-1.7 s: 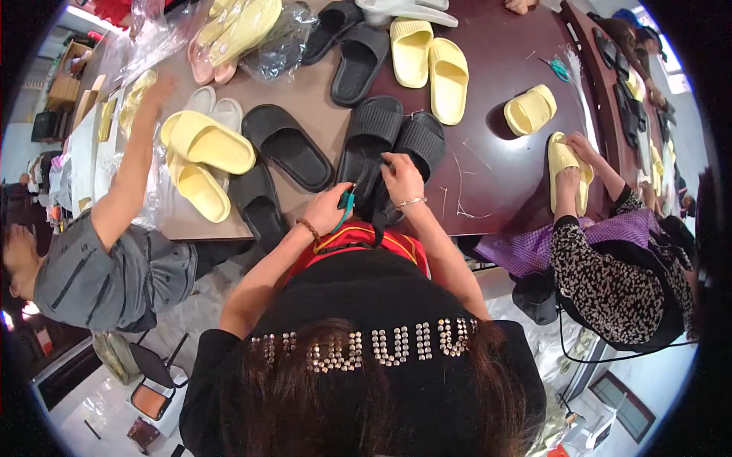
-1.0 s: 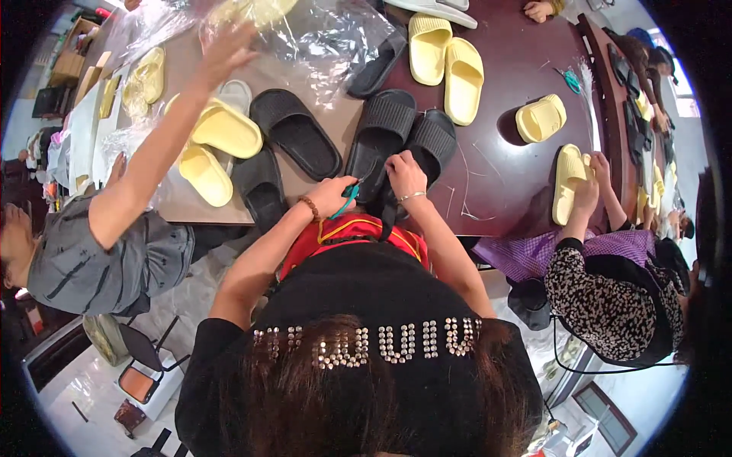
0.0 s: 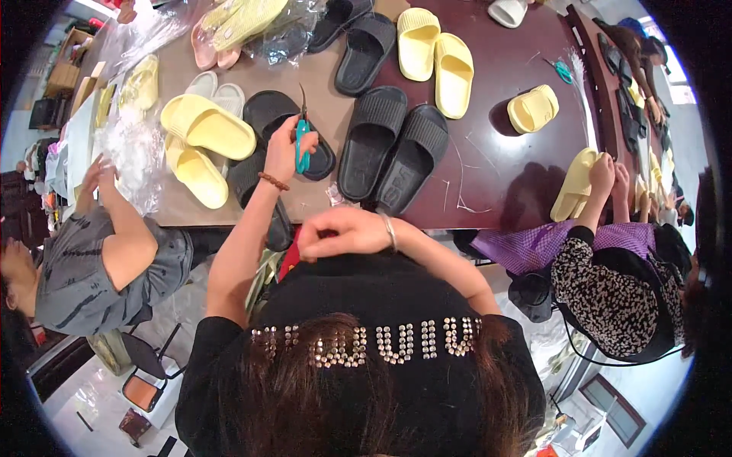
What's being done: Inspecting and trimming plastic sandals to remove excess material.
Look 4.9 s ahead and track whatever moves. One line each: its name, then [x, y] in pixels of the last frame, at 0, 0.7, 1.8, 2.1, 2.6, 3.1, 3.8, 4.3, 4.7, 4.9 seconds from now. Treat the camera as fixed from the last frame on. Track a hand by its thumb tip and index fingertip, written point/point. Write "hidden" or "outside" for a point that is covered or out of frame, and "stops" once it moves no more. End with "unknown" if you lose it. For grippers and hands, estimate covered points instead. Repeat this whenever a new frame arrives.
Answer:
teal-handled scissors: [303, 131] [330, 180] [251, 173] [228, 195] [294, 188] [319, 175] [298, 180] [249, 203] [261, 210] [266, 200]
black slide sandal: [371, 143] [374, 143] [320, 188] [307, 182] [362, 151] [398, 128] [534, 104] [549, 104] [522, 97] [522, 97]
black slide sandal: [412, 159] [419, 145] [398, 141] [421, 124] [419, 94] [452, 68] [545, 89] [550, 94] [519, 87] [519, 87]
black slide sandal: [278, 126] [278, 126] [278, 126] [278, 126] [278, 126] [278, 126] [278, 126] [278, 126] [290, 187] [309, 181]
black slide sandal: [252, 186] [252, 186] [252, 186] [252, 186] [252, 186] [252, 186] [252, 186] [252, 186] [281, 194] [290, 193]
left hand: [313, 137]/[310, 119] [334, 186]/[331, 165] [262, 177]/[264, 158] [235, 199]/[244, 176] [305, 186]/[303, 163] [338, 173]/[329, 149] [314, 173]/[306, 158] [260, 197]/[249, 187] [270, 208]/[250, 198] [275, 201]/[256, 189]
right hand: [314, 255]/[307, 247] [399, 134]/[415, 134] [421, 171]/[435, 150] [420, 153]/[420, 147] [375, 159]/[395, 133] [403, 189]/[409, 132] [524, 128]/[524, 120] [506, 104]/[525, 113] [358, 149]/[372, 129] [374, 146]/[387, 136]

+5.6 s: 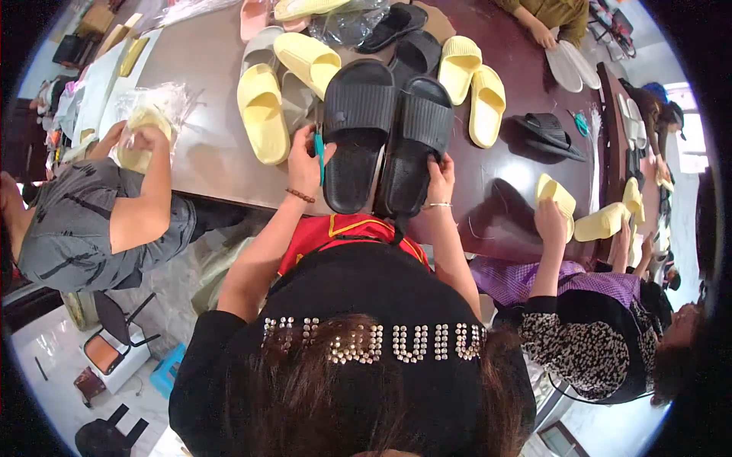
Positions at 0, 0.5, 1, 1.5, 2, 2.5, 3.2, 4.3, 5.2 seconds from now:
teal-handled scissors: [319, 145] [328, 153] [344, 150] [321, 142] [352, 143] [383, 161] [364, 134] [401, 185] [346, 144]
black slide sandal: [416, 146] [406, 154] [416, 143] [452, 128] [470, 148] [485, 151] [464, 152] [470, 157] [446, 161]
black slide sandal: [356, 135] [354, 146] [369, 147] [393, 137] [408, 155] [413, 156] [395, 182] [397, 147] [405, 178]
left hand: [333, 145]/[315, 127] [339, 154]/[321, 138] [353, 156]/[338, 138] [337, 140]/[327, 118] [352, 152]/[355, 121] [393, 170]/[402, 153] [360, 137]/[379, 108] [406, 189]/[423, 181] [358, 143]/[357, 129]
right hand: [429, 158]/[437, 149] [411, 160]/[423, 152] [387, 141]/[398, 148] [423, 152]/[424, 150] [440, 177]/[443, 156] [437, 169]/[448, 145] [431, 180]/[430, 155] [429, 173]/[437, 148] [427, 178]/[435, 178]

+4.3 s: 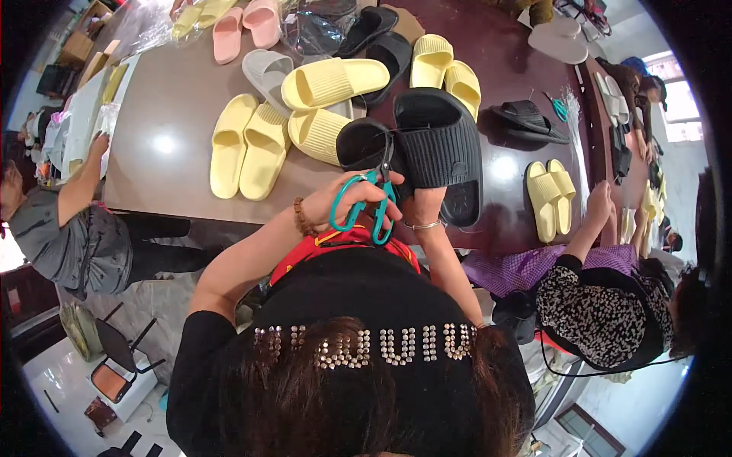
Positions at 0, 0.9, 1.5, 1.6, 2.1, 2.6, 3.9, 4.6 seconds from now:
teal-handled scissors: [375, 189] [320, 153] [311, 114] [321, 118] [370, 154] [342, 119] [356, 153] [367, 136]
black slide sandal: [440, 152] [424, 158] [431, 168] [431, 168] [422, 165] [531, 159] [497, 161] [473, 163]
black slide sandal: [368, 151] [386, 180] [394, 183] [394, 183] [408, 186] [454, 144] [442, 158] [421, 147]
left hand: [380, 192]/[399, 182] [331, 151]/[330, 137] [323, 124]/[320, 107] [333, 130]/[331, 111] [374, 167]/[377, 141] [362, 132]/[355, 110] [371, 163]/[368, 146] [384, 144]/[368, 122]
right hand: [406, 172]/[411, 147] [409, 178]/[417, 177] [297, 236]/[291, 221] [342, 190]/[341, 180] [427, 181]/[435, 178] [495, 170]/[504, 169] [528, 164]/[526, 148] [499, 168]/[509, 159]

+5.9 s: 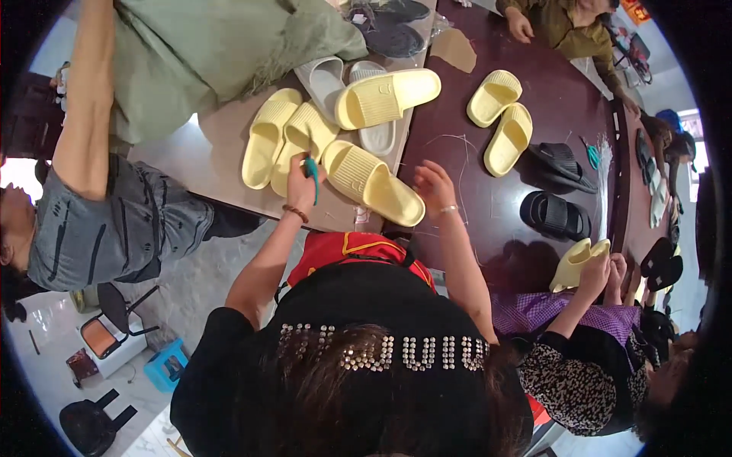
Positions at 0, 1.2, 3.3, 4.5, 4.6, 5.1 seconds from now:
teal-handled scissors: [311, 169] [418, 119] [377, 200] [375, 189] [371, 190] [380, 185]
yellow slide sandal: [387, 97] [463, 195] [486, 212] [460, 198] [455, 195] [468, 227]
yellow slide sandal: [372, 183] [422, 170] [430, 176] [422, 180] [420, 179] [436, 206]
left hand: [322, 168]/[306, 155] [419, 135]/[417, 110] [376, 205]/[386, 191] [371, 202]/[382, 180] [371, 203]/[381, 181] [383, 198]/[386, 173]
right hand: [425, 167]/[425, 159] [471, 191]/[467, 186] [504, 281]/[508, 277] [431, 186]/[445, 190] [429, 182]/[442, 188] [455, 214]/[454, 219]

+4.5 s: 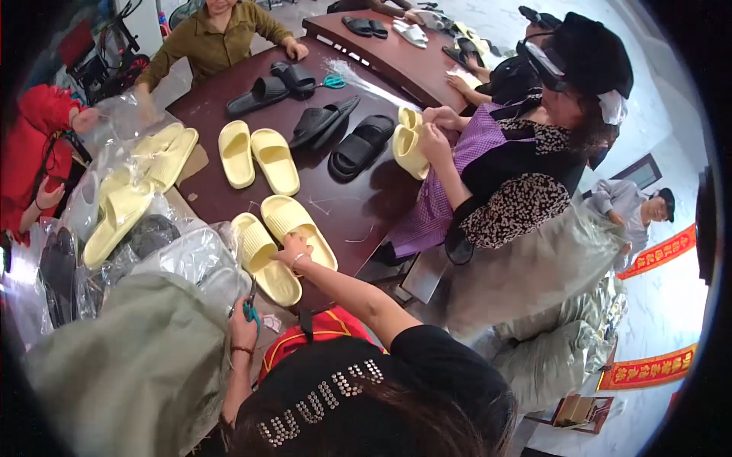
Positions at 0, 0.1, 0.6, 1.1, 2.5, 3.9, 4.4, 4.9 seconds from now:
teal-handled scissors: [250, 307] [250, 311] [247, 304] [263, 306] [256, 281] [265, 303] [274, 248] [242, 270]
yellow slide sandal: [299, 232] [294, 235] [325, 241] [315, 243] [315, 243] [325, 212] [311, 211] [327, 214]
yellow slide sandal: [265, 259] [264, 260] [291, 262] [280, 264] [280, 264] [296, 247] [293, 260] [307, 264]
left hand: [260, 316]/[246, 298] [261, 317]/[247, 299] [259, 308]/[240, 294] [274, 305]/[267, 293] [271, 281]/[268, 266] [276, 303]/[261, 285] [287, 258]/[269, 235] [256, 275]/[239, 257]
right hand: [275, 253]/[287, 240] [272, 252]/[284, 241] [310, 245]/[315, 245] [329, 273]/[332, 267] [302, 306]/[304, 300] [321, 239]/[313, 220] [318, 246]/[303, 231] [332, 248]/[323, 231]

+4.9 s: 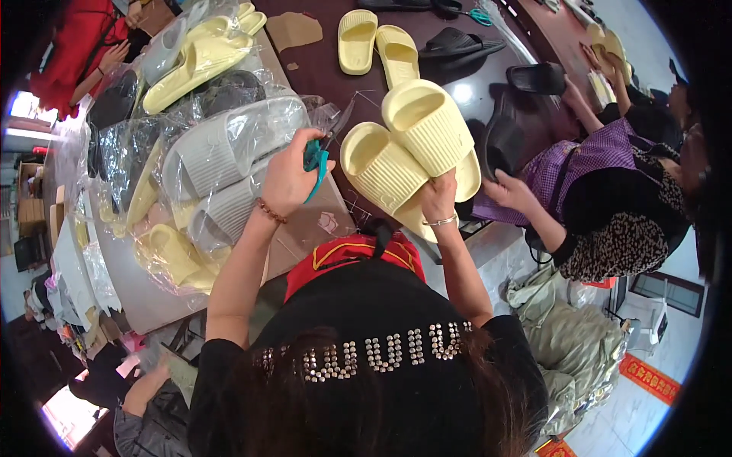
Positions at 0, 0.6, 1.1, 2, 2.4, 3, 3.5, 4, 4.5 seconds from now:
teal-handled scissors: [320, 153] [336, 188] [308, 152] [321, 195] [315, 204] [301, 208] [316, 193] [345, 173] [310, 207]
yellow slide sandal: [432, 137] [439, 136] [433, 141] [384, 160] [382, 159] [417, 135] [397, 123] [423, 96] [500, 75]
yellow slide sandal: [389, 177] [389, 179] [392, 174] [373, 209] [376, 204] [363, 195] [360, 174] [386, 154] [482, 93]
left hand: [335, 165]/[323, 138] [344, 203]/[338, 172] [331, 158]/[329, 144] [336, 204]/[325, 184] [330, 207]/[316, 189] [317, 209]/[305, 192] [334, 188]/[321, 178] [361, 167]/[346, 155] [325, 207]/[311, 192]
right hand: [422, 174]/[422, 152] [426, 174]/[431, 154] [420, 171]/[422, 149] [423, 187]/[431, 178] [423, 194]/[424, 184] [415, 187]/[422, 174] [382, 196]/[399, 171] [392, 164]/[430, 143] [501, 94]/[498, 93]

